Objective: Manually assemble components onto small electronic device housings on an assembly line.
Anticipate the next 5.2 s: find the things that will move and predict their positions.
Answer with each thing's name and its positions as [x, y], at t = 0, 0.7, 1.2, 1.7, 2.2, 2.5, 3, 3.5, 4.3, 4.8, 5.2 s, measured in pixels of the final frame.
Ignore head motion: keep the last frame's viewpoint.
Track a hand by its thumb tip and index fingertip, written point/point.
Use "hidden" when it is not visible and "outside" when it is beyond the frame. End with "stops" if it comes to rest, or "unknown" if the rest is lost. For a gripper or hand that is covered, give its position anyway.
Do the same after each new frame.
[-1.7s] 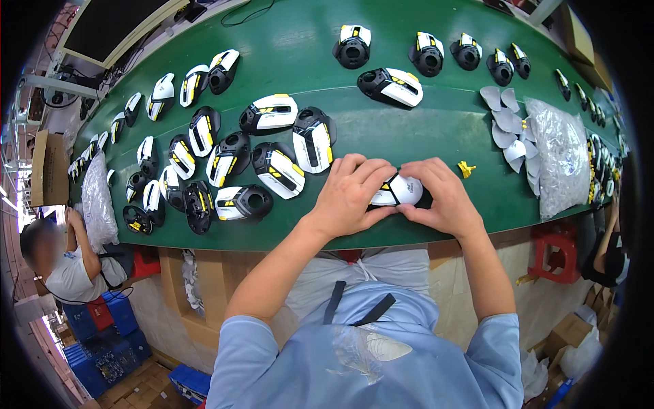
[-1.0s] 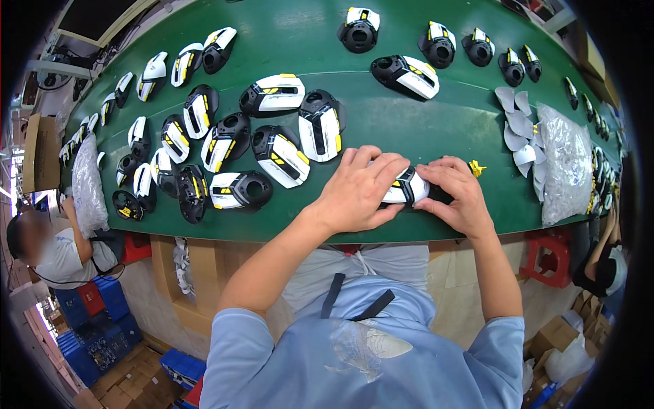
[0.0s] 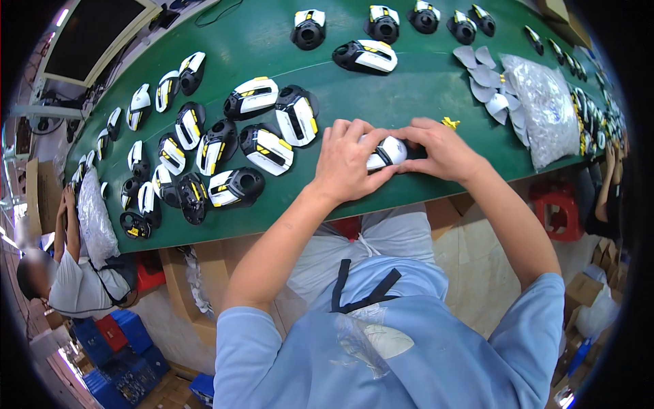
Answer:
black, white and yellow mouse housing: [378, 153] [378, 151] [217, 56] stops
black, white and yellow mouse housing: [365, 56] [365, 56] [365, 56] [373, 96] [421, 121] [392, 146] [382, 160] [383, 160] [384, 157] stops
white curved mouse cover: [395, 150] [397, 147] [228, 46] stops
small translucent plastic strip: hidden hidden hidden hidden hidden hidden hidden hidden [408, 156] [397, 153] [391, 156]
left hand: [391, 166]/[385, 134] [393, 168]/[386, 130] [330, 53]/[314, 38] [359, 127]/[342, 119] [394, 178]/[416, 127] [377, 178]/[375, 123] [381, 184]/[365, 143] [382, 184]/[365, 143] [389, 182]/[380, 136] [385, 179]/[393, 151] [389, 180]/[387, 133]
right hand: [402, 163]/[395, 133] [463, 113]/[452, 142] [419, 155]/[420, 172] [521, 108]/[517, 109] [516, 92]/[519, 88] [515, 95]/[515, 91] [515, 102]/[519, 97] [538, 88]/[540, 79] [419, 151]/[417, 143] [403, 159]/[402, 143] [398, 168]/[398, 146]

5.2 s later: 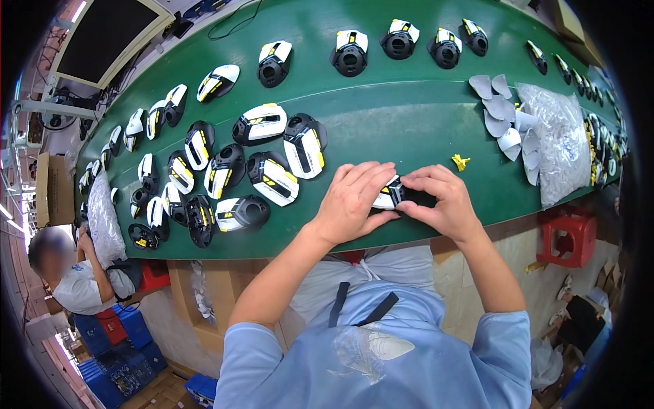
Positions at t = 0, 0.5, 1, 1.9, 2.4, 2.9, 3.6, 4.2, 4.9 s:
black, white and yellow mouse housing: [384, 193] [389, 193] [383, 191] [380, 192] [383, 191] [386, 193] [379, 196] [277, 56] [257, 67]
black, white and yellow mouse housing: [349, 52] [349, 52] [349, 52] [349, 52] [349, 52] [349, 52] [349, 52] [349, 52] [376, 108]
white curved mouse cover: hidden hidden hidden [406, 187] [402, 189] [405, 191] [344, 108] [285, 46] [263, 53]
left hand: [393, 214]/[394, 169] [396, 213]/[400, 171] [384, 207]/[386, 175] [391, 208]/[386, 170] [394, 211]/[384, 160] [396, 214]/[392, 166] [401, 212]/[395, 180] [300, 51]/[273, 41] [358, 145]/[344, 135]
right hand: [403, 204]/[405, 181] [405, 205]/[404, 182] [476, 156]/[481, 146] [411, 207]/[418, 200] [405, 208]/[395, 174] [416, 208]/[409, 184] [389, 169]/[392, 188] [461, 165]/[451, 192] [552, 140]/[552, 139]

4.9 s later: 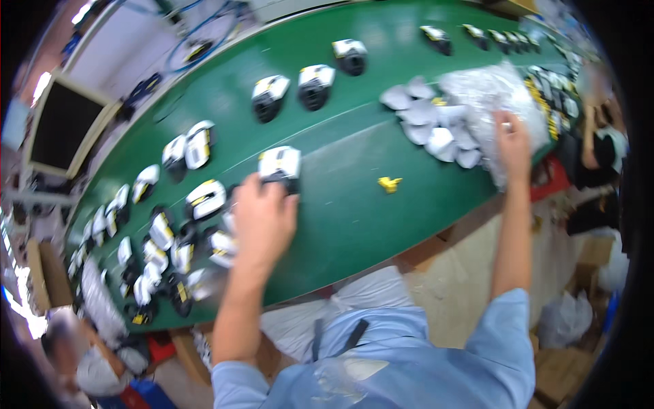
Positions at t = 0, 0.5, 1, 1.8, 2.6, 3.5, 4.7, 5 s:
black, white and yellow mouse housing: [279, 171] [341, 188] [346, 212] [326, 227] [315, 227] [325, 226] [337, 226] [333, 223]
white curved mouse cover: hidden hidden hidden hidden hidden [400, 194] [346, 223] [342, 220]
left hand: [292, 197]/[278, 192] [339, 217]/[343, 178] [357, 233]/[332, 200] [333, 246]/[325, 221] [328, 241]/[314, 208] [338, 241]/[319, 207] [339, 242]/[321, 206] [337, 236]/[316, 205]
right hand: [495, 118]/[496, 116] [495, 102]/[496, 101] unknown

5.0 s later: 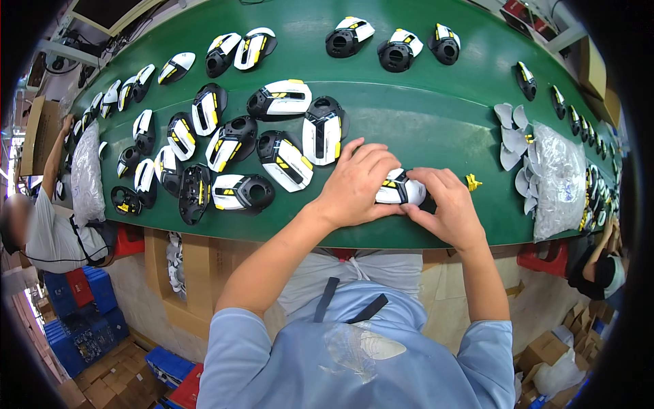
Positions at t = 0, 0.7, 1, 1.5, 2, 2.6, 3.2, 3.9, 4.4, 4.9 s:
black, white and yellow mouse housing: [394, 188] [394, 190] [392, 192] [392, 191] [392, 188] [394, 202] [392, 194] [392, 191] [393, 187] [313, 104]
white curved mouse cover: [415, 190] [413, 189] [411, 191] [411, 190] [410, 189] [413, 202] [409, 196] [409, 190] [409, 186] [322, 92]
left hand: [397, 203]/[397, 163] [398, 208]/[397, 167] [396, 208]/[395, 168] [395, 212]/[397, 169] [405, 207]/[404, 171] [401, 222]/[403, 179] [401, 215]/[405, 180] [402, 212]/[400, 171] [399, 207]/[397, 165] [295, 42]/[275, 20]
right hand: [408, 207]/[411, 175] [406, 207]/[411, 167] [407, 211]/[412, 173] [416, 207]/[415, 182] [415, 204]/[415, 176] [413, 221]/[414, 188] [443, 191]/[446, 192] [456, 151]/[443, 189] [517, 294]/[455, 314] unknown

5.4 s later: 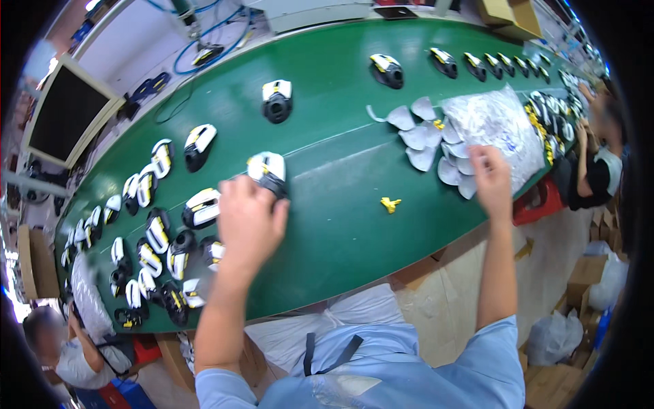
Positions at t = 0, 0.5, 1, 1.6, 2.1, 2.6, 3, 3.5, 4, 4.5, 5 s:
black, white and yellow mouse housing: [267, 176] [326, 229] [311, 247] [306, 257] [300, 255] [308, 253] [309, 253] [306, 246] [300, 250] [305, 250] [310, 251]
white curved mouse cover: hidden hidden hidden hidden hidden hidden hidden [395, 204] [332, 236] [337, 237] [340, 239]
small translucent plastic strip: hidden hidden hidden [332, 237] [324, 235] [320, 242] [317, 247] hidden hidden hidden hidden
left hand: [279, 201]/[264, 200] [354, 237]/[350, 196] [342, 241]/[320, 209] [333, 262]/[320, 227] [325, 264]/[323, 238] [325, 261]/[317, 239] [320, 261]/[309, 238] [321, 256]/[316, 232] [324, 256]/[303, 221] [326, 258]/[308, 222] [329, 261]/[314, 228]
right hand: [469, 153]/[467, 150] [490, 122]/[491, 117] [468, 153]/[464, 140] [344, 230]/[338, 225] [334, 247]/[328, 229] [329, 252]/[323, 229] [382, 183]/[390, 168] [411, 210]/[404, 200] [336, 249]/[317, 221] [342, 254]/[327, 223] [352, 250]/[338, 231]

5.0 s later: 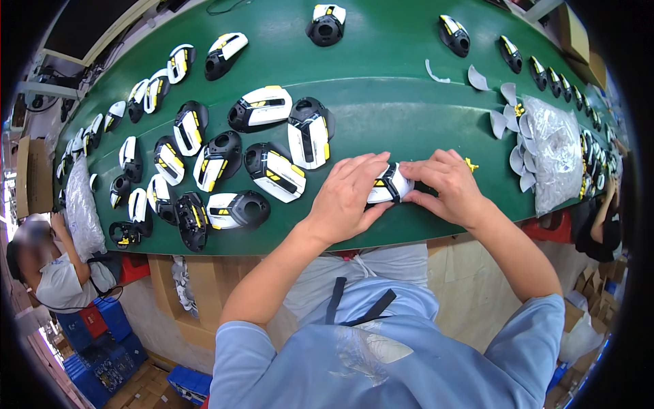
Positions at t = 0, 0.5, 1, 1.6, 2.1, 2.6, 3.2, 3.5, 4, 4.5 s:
black, white and yellow mouse housing: [384, 184] [381, 183] [381, 185] [383, 182] [381, 182] [379, 180] [245, 36] [241, 48] stops
black, white and yellow mouse housing: [326, 25] [326, 25] [326, 25] [326, 25] [326, 25] [326, 25] [326, 25] outside [410, 125] [434, 139]
white curved mouse cover: [404, 181] [399, 180] [400, 179] [402, 179] [401, 179] [396, 176] [250, 37] stops
white curved mouse cover: [477, 78] [477, 78] [477, 78] [477, 78] [477, 78] [477, 78] [477, 78] [477, 78] [477, 78] [451, 101]
left hand: [385, 201]/[386, 161] [397, 192]/[387, 153] [393, 198]/[388, 162] [397, 198]/[392, 162] [394, 199]/[386, 163] [396, 194]/[385, 157] [275, 37]/[257, 25] [290, 49]/[276, 46] [379, 188]/[366, 156] [395, 175]/[405, 136]
right hand: [411, 196]/[405, 171] [401, 192]/[395, 163] [406, 191]/[397, 167] [439, 128]/[421, 141] [502, 120]/[479, 167] [511, 122]/[479, 167] [455, 176]/[442, 200] [420, 187]/[415, 198] [483, 101]/[481, 97] [443, 90]/[443, 85]

